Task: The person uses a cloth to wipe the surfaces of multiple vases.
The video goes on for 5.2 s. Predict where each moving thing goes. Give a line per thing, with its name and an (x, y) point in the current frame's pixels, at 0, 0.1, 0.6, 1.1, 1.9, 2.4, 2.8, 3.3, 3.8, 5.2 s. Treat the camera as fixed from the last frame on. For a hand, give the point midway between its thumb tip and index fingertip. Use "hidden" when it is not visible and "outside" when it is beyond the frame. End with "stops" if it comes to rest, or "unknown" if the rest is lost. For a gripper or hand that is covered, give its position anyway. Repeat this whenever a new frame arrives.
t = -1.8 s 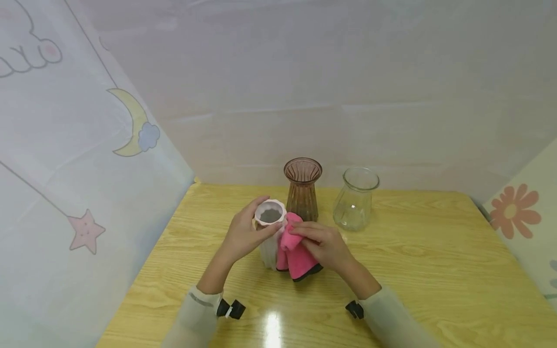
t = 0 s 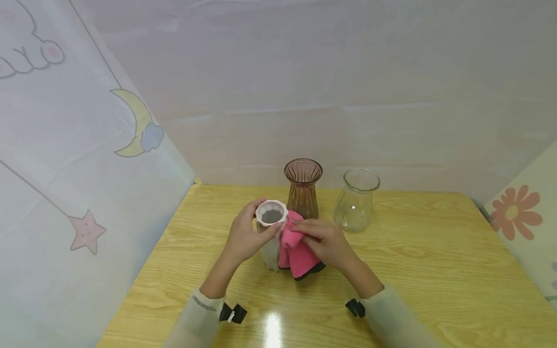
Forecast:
pink cleaning cloth: (298, 246) (299, 248) (299, 256) (305, 265) (299, 243) (299, 254) (304, 263) (302, 243) stops
right hand: (301, 234) (301, 236) (301, 247) (302, 254) (299, 237) (299, 249) (299, 257) (302, 237) (298, 241) (297, 240)

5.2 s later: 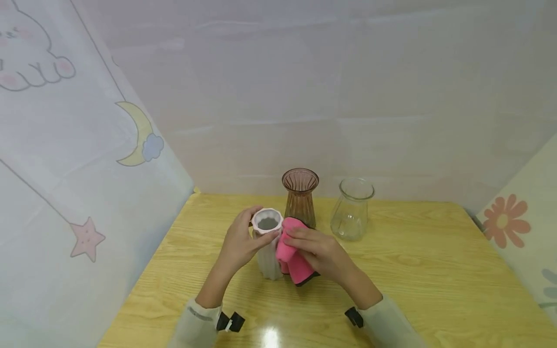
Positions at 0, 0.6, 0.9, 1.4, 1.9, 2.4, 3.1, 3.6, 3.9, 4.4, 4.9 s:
pink cleaning cloth: (296, 252) (294, 260) (293, 266) (297, 273) (291, 248) (288, 254) (289, 269) (294, 265) (290, 250) (287, 252) (289, 262)
right hand: (294, 246) (292, 257) (291, 264) (293, 262) (291, 240) (289, 247) (285, 264) (291, 256) (290, 244) (286, 245) (287, 257)

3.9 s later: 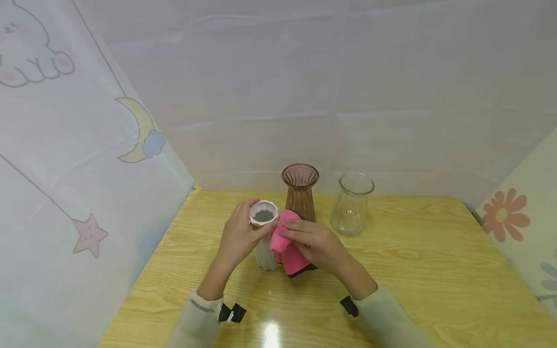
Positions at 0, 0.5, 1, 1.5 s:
pink cleaning cloth: (291, 245) (287, 247) (289, 257) (294, 269)
right hand: (291, 239) (286, 240) (287, 252) (288, 260)

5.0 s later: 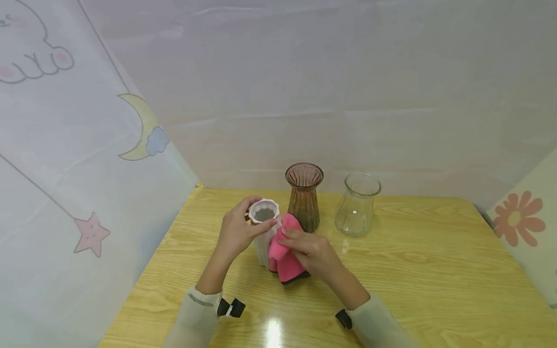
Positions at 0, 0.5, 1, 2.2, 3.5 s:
pink cleaning cloth: (287, 250) (290, 259) (296, 263) (287, 250) (288, 241)
right hand: (288, 246) (286, 257) (294, 256) (286, 248) (287, 233)

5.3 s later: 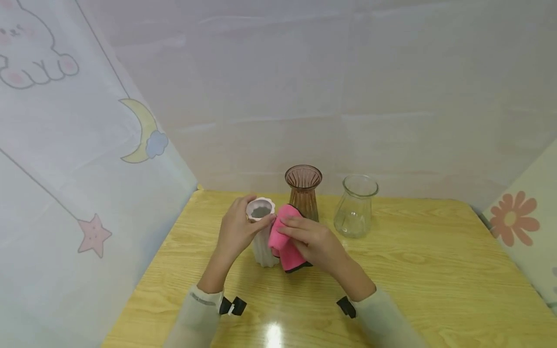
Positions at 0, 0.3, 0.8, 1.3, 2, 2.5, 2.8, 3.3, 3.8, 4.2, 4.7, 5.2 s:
pink cleaning cloth: (289, 240) (285, 238) (281, 246) (284, 257) (285, 248) (280, 242) (279, 245) (283, 260) (288, 258) (281, 237) (278, 241) (282, 250)
right hand: (288, 237) (284, 231) (282, 241) (279, 253) (283, 240) (278, 233) (278, 237) (278, 252) (284, 247) (280, 229) (278, 233) (280, 245)

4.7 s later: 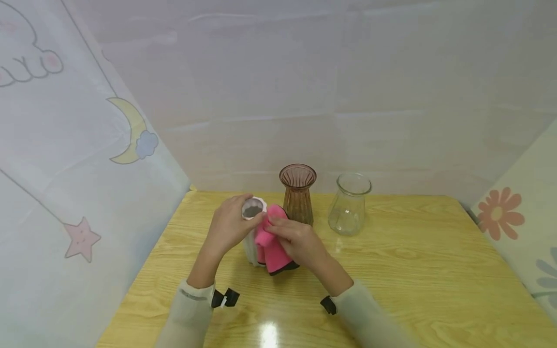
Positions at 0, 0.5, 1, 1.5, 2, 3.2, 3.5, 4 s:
white ribbed vase: (252, 233) (255, 234) (258, 234) (255, 234) (254, 233) (255, 230) (254, 225) (251, 215)
pink cleaning cloth: (274, 241) (278, 250) (283, 263) (278, 237) (277, 239) (283, 259) (286, 258) (293, 251)
left hand: (264, 206) (266, 207) (267, 206) (267, 204) (267, 206) (262, 201) (260, 196) (256, 186)
right hand: (274, 233) (276, 244) (277, 254) (278, 231) (275, 230) (280, 249) (286, 245) (295, 238)

